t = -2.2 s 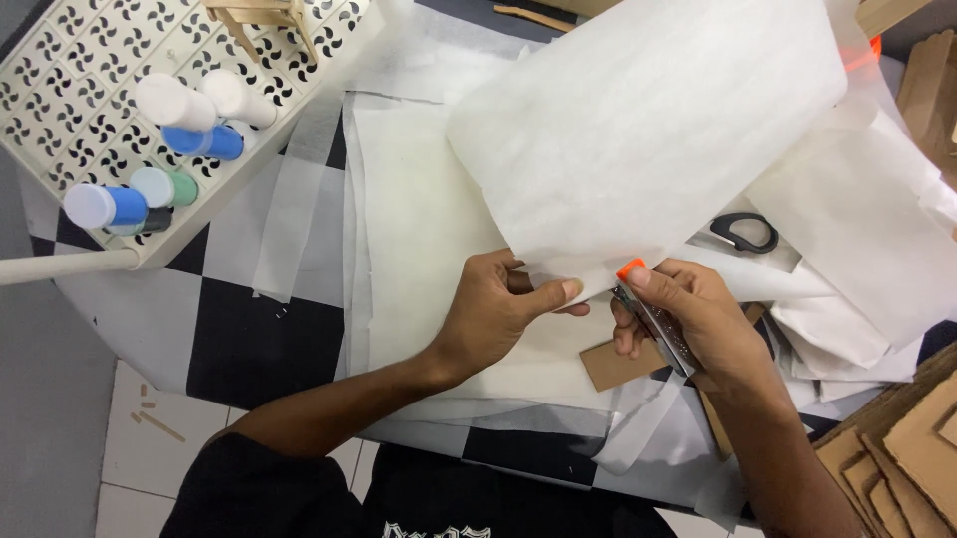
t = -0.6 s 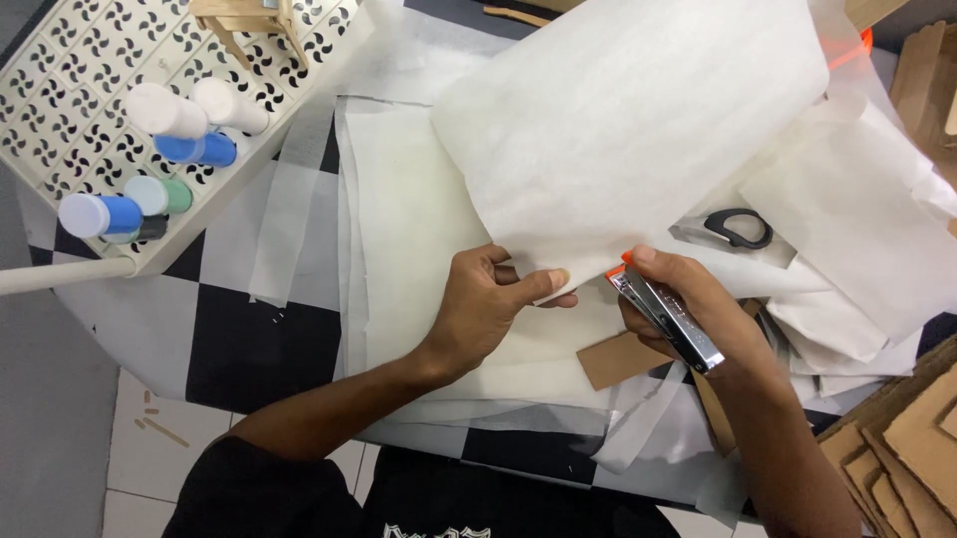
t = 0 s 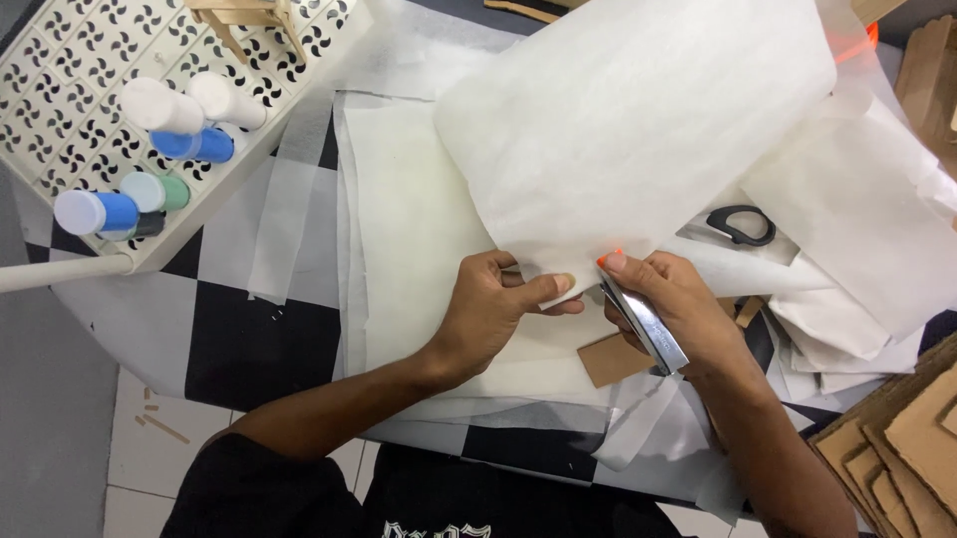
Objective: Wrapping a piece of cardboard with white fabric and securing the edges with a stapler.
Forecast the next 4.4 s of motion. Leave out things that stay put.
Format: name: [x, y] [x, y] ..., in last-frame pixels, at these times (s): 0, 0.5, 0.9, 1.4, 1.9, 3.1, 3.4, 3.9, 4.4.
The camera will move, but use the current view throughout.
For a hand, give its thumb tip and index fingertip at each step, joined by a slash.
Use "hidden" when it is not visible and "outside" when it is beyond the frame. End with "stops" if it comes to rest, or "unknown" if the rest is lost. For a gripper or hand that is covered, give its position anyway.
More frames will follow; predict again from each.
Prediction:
white fabric sheet with cardboard piece attached: [625, 139] [626, 141] [628, 140] [602, 116] [608, 127] [607, 140] [617, 150] [567, 126] [585, 138]
metal stapler with orange tips: [641, 314] [645, 314] [645, 318] [658, 308] [690, 284] [698, 287] [694, 289] [646, 267] hidden
left hand: [579, 280]/[561, 256] [578, 285]/[561, 263] [582, 287]/[565, 267] [564, 260]/[552, 241] [588, 282]/[573, 258] [584, 291]/[580, 273] [589, 299]/[583, 279] [560, 268]/[555, 256] [587, 288]/[594, 293]
right hand: [602, 254]/[617, 303] [604, 261]/[614, 301] [602, 274]/[610, 304] [655, 252]/[626, 284] [613, 276]/[649, 257] [612, 280]/[647, 262] [609, 283]/[639, 262] [612, 289]/[626, 234] [615, 273]/[607, 288]

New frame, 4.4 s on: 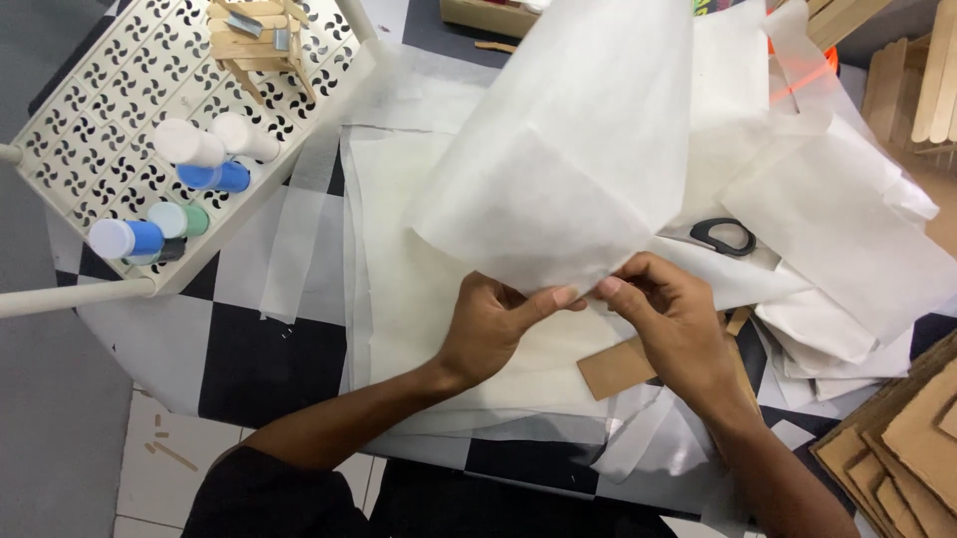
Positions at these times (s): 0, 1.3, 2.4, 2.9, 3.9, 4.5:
white fabric sheet with cardboard piece attached: [568, 157] [657, 138] [679, 197] [570, 100] [537, 149] [623, 152]
left hand: [574, 293]/[583, 299] [558, 286]/[545, 318] [606, 277]/[561, 273] [582, 307]/[566, 214] [542, 254]/[510, 245] [544, 235]/[539, 212]
right hand: [603, 280]/[596, 295] [734, 233]/[750, 194] [778, 211]/[773, 195] [643, 199]/[665, 155] [698, 259]/[702, 222] [723, 249]/[710, 251]

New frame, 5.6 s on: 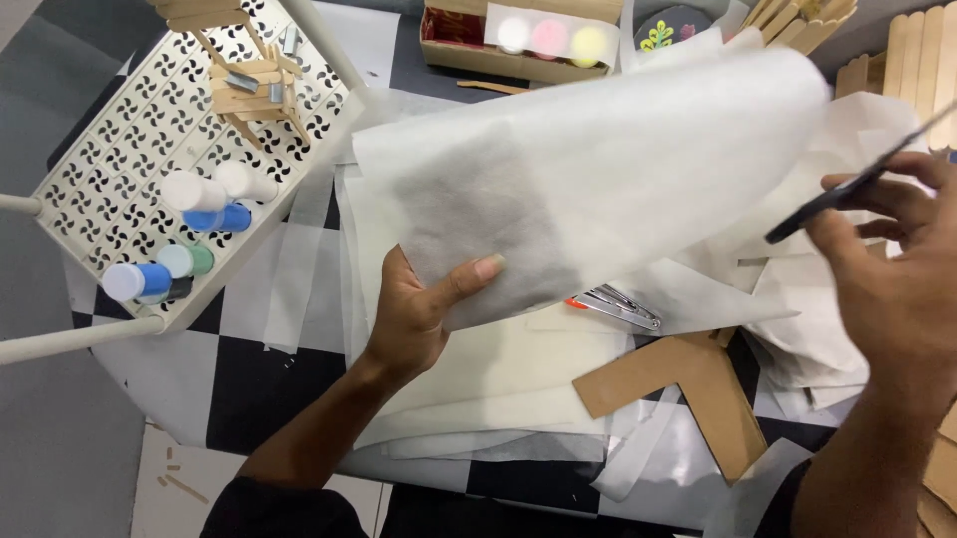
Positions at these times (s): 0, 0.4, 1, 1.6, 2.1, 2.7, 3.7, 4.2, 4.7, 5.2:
white fabric sheet with cardboard piece attached: [568, 176] [520, 165] [540, 163] [540, 169] [547, 159] [541, 160] stops
black-handled scissors: [852, 187] [744, 303] [625, 338] [624, 334] [621, 323] [614, 318] [614, 309] [611, 304] [611, 299] [612, 296]
left hand: [495, 262]/[492, 225] [474, 239]/[458, 197] [487, 259]/[477, 215] [487, 259]/[474, 207] [486, 257]/[473, 207] [484, 253]/[474, 205] [483, 251]/[471, 211] [481, 248]/[471, 202] [484, 248]/[471, 200] [488, 250]/[478, 206]
right hand: [814, 209]/[876, 170] [763, 406]/[699, 328] [629, 401]/[598, 340] [623, 395]/[598, 336] [624, 383]/[603, 329] [613, 375]/[597, 328] [611, 373]/[596, 325] [609, 372]/[600, 326] [609, 368]/[596, 324] [608, 364]/[598, 316]

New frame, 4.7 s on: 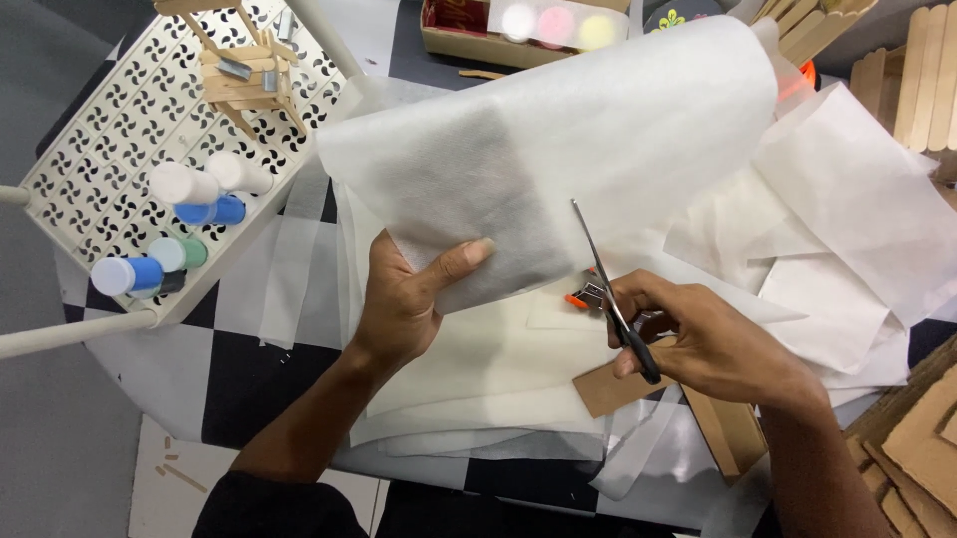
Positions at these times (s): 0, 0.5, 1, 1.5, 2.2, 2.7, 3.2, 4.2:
white fabric sheet with cardboard piece attached: [541, 157] [542, 161] [543, 167] [546, 168] [545, 172] [550, 178] stops
black-handled scissors: [613, 299] [614, 296] [613, 291] [609, 280] [605, 264] [609, 259] [615, 252] [622, 277]
left hand: [483, 246]/[471, 196] [487, 249]/[477, 202] [497, 252]/[487, 209] [502, 248]/[502, 215] [513, 247]/[501, 214] [521, 259]/[510, 228] [526, 264]/[515, 230] [515, 256]/[499, 221]
right hand: [610, 370]/[598, 325] [608, 366]/[599, 317] [606, 358]/[602, 316] [602, 346]/[599, 303] [591, 328]/[590, 279] [596, 323]/[594, 273] [599, 320]/[598, 269] [613, 339]/[602, 278]

